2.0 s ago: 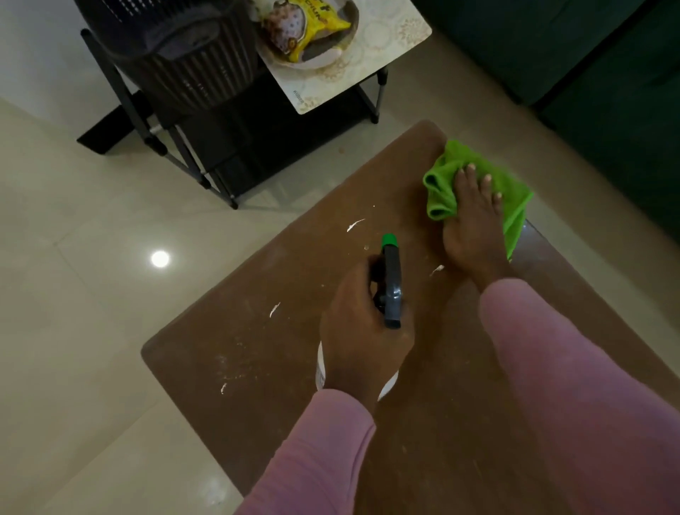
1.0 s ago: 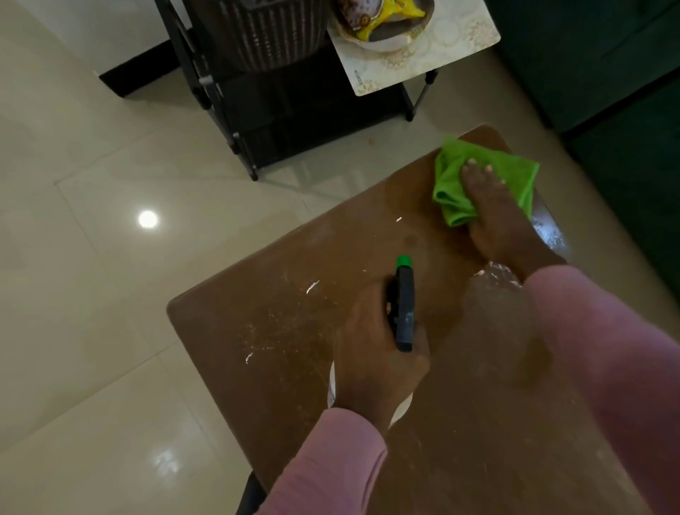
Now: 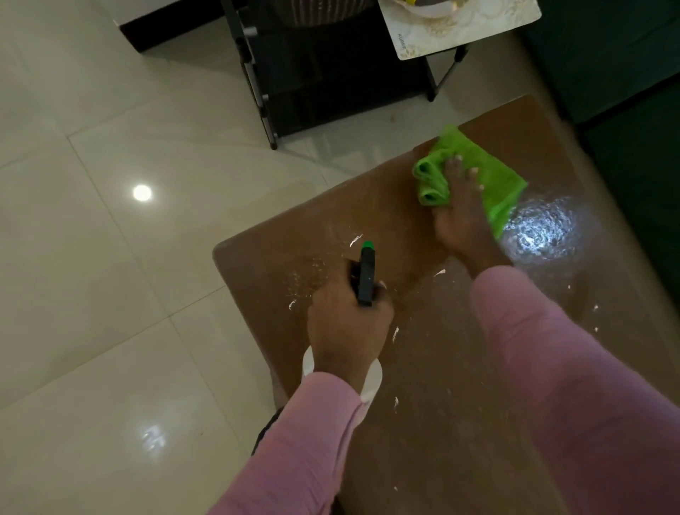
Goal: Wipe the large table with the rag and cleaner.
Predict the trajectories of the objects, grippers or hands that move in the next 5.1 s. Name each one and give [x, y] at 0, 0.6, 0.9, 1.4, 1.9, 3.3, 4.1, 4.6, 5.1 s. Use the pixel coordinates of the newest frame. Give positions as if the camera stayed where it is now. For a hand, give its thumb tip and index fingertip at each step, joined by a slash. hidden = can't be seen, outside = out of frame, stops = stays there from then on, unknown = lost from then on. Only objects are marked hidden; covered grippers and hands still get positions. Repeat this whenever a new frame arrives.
green cleaning rag: [469, 182] [363, 230] [407, 208] [335, 228] [313, 259] [441, 306] [534, 368] [545, 370] [521, 267]
white spray bottle with black and green nozzle: [363, 287] [295, 348] [261, 360] [215, 379] [170, 390] [363, 390] [495, 331] [529, 314] [489, 241]
left hand: [385, 279]/[375, 284] [313, 335]/[305, 331] [277, 348]/[272, 344] [230, 369]/[226, 363] [190, 378]/[188, 370] [378, 389]/[374, 390] [514, 334]/[495, 332] [544, 320]/[534, 313] [511, 245]/[505, 243]
right hand: [440, 206]/[448, 159] [358, 268]/[338, 212] [388, 234]/[387, 185] [324, 263]/[313, 208] [319, 298]/[289, 244] [427, 340]/[429, 285] [509, 401]/[513, 347] [504, 387]/[532, 343] [473, 274]/[507, 239]

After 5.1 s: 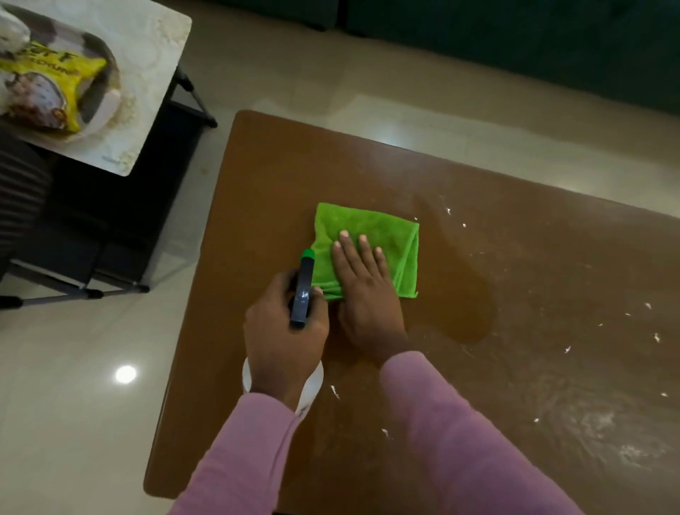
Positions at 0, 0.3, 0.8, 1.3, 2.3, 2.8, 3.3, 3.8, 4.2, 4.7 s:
green cleaning rag: [365, 251] [480, 235] [478, 209] [477, 191] [486, 223] [481, 257] [475, 247] [469, 244] [441, 299] [425, 348]
white spray bottle with black and green nozzle: [301, 302] [323, 295] [326, 295] [319, 290] [315, 290] [353, 384] [444, 484] outside outside outside
left hand: [319, 286]/[315, 287] [339, 286]/[335, 291] [344, 284]/[340, 290] [335, 281]/[335, 290] [327, 281]/[329, 296] [366, 370]/[368, 376] [451, 458]/[462, 489] outside outside outside
right hand: [340, 292]/[336, 240] [443, 243]/[472, 209] [442, 212]/[472, 182] [447, 207]/[470, 169] [470, 261]/[469, 215] [481, 301]/[458, 251] [462, 283]/[453, 240] [453, 277]/[449, 237] [438, 342]/[418, 290] [434, 387]/[400, 348]

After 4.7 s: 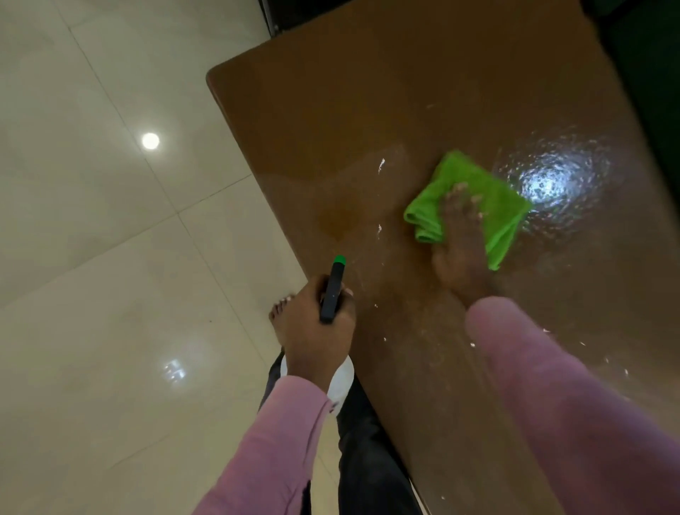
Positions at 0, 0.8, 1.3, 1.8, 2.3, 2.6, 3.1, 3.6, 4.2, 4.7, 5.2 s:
green cleaning rag: [467, 209] [446, 187] [412, 167] [344, 213] [360, 258] [330, 233] [352, 272] [374, 313] [379, 319] [364, 342] [433, 398]
white spray bottle with black and green nozzle: [330, 299] [315, 299] [272, 297] [248, 302] [230, 289] [245, 260] [327, 224] [439, 264] [429, 289] [431, 322] [442, 295]
left hand: [350, 282]/[346, 288] [328, 284]/[331, 292] [284, 283]/[286, 297] [258, 289]/[258, 306] [241, 282]/[239, 295] [262, 252]/[256, 265] [350, 226]/[340, 235] [455, 275]/[448, 272] [434, 305]/[427, 297] [433, 341]/[423, 320] [447, 310]/[440, 305]
right hand: [438, 245]/[449, 195] [436, 227]/[433, 175] [403, 207]/[398, 155] [349, 253]/[322, 205] [351, 298]/[341, 246] [308, 271]/[309, 221] [315, 294]/[327, 245] [294, 307]/[324, 275] [338, 292]/[383, 285] [329, 316]/[381, 323] [397, 365]/[446, 386]

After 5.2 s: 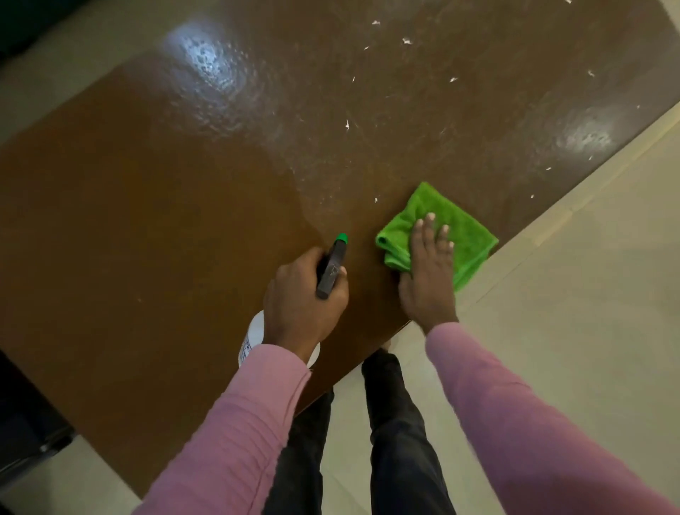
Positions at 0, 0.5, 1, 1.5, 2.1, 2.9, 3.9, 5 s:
green cleaning rag: [437, 235] [408, 199] [388, 187] [358, 161] [293, 192] [324, 187] [348, 38] outside
white spray bottle with black and green nozzle: [329, 275] [303, 276] [275, 283] [263, 292] [244, 274] [252, 161] [175, 161] [166, 167]
left hand: [344, 266]/[340, 277] [317, 265]/[317, 277] [287, 268]/[290, 275] [269, 275]/[274, 278] [257, 260]/[263, 274] [264, 154]/[263, 169] [192, 149]/[192, 152] [174, 148]/[182, 159]
right hand: [411, 273]/[422, 221] [387, 238]/[389, 185] [372, 230]/[369, 176] [350, 209]/[342, 154] [300, 233]/[262, 188] [322, 230]/[291, 195] [351, 90]/[335, 46] [259, 29]/outside

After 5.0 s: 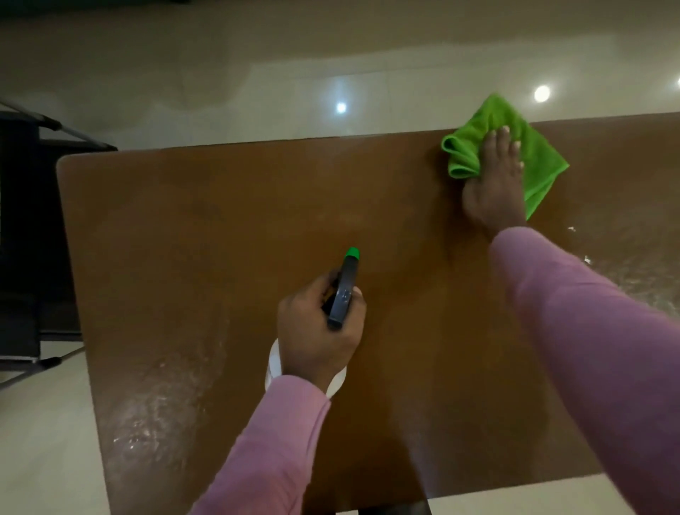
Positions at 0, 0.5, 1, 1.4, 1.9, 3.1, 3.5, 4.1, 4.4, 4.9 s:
green cleaning rag: [504, 155] [453, 148] [428, 191] [382, 260] [415, 323] [494, 455] [470, 476] [553, 458] [544, 457] [580, 433]
white spray bottle with black and green nozzle: [341, 299] [330, 304] [316, 299] [320, 299] [328, 306] [404, 386] [555, 468] [575, 482] [559, 450] [561, 417]
left hand: [359, 287]/[358, 300] [346, 288]/[347, 297] [336, 285]/[339, 294] [338, 288]/[336, 302] [350, 294]/[347, 308] [419, 386]/[435, 388] [575, 481]/[555, 474] [586, 489]/[579, 488] [573, 457]/[558, 459] [574, 420]/[553, 430]
right hand: [474, 183]/[496, 136] [436, 186]/[442, 129] [417, 238]/[410, 177] [365, 302]/[356, 244] [396, 367]/[393, 307] [489, 497]/[484, 440] outside/[450, 464] [532, 489]/[538, 439] [511, 486]/[537, 445] [544, 457]/[566, 412]

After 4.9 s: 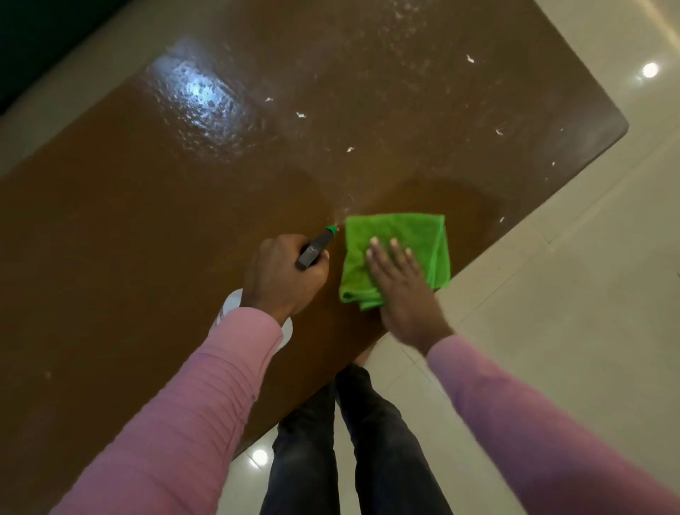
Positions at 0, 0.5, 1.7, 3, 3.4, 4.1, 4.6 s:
green cleaning rag: [395, 258] [422, 189] [290, 219] [285, 143] [263, 103] [240, 35] [188, 66]
white spray bottle with black and green nozzle: [312, 253] [285, 222] [230, 210] [190, 131] [192, 134] [168, 137] [159, 144]
left hand: [326, 248]/[313, 268] [304, 217]/[295, 223] [238, 202]/[241, 210] [198, 115]/[203, 126] [195, 116]/[201, 125] [169, 114]/[178, 119] [156, 119]/[164, 120]
right hand: [385, 299]/[369, 249] [403, 234]/[399, 180] [288, 269]/[259, 226] [297, 176]/[261, 145] [266, 152]/[236, 104] [251, 72]/[219, 28] [211, 99]/[170, 65]

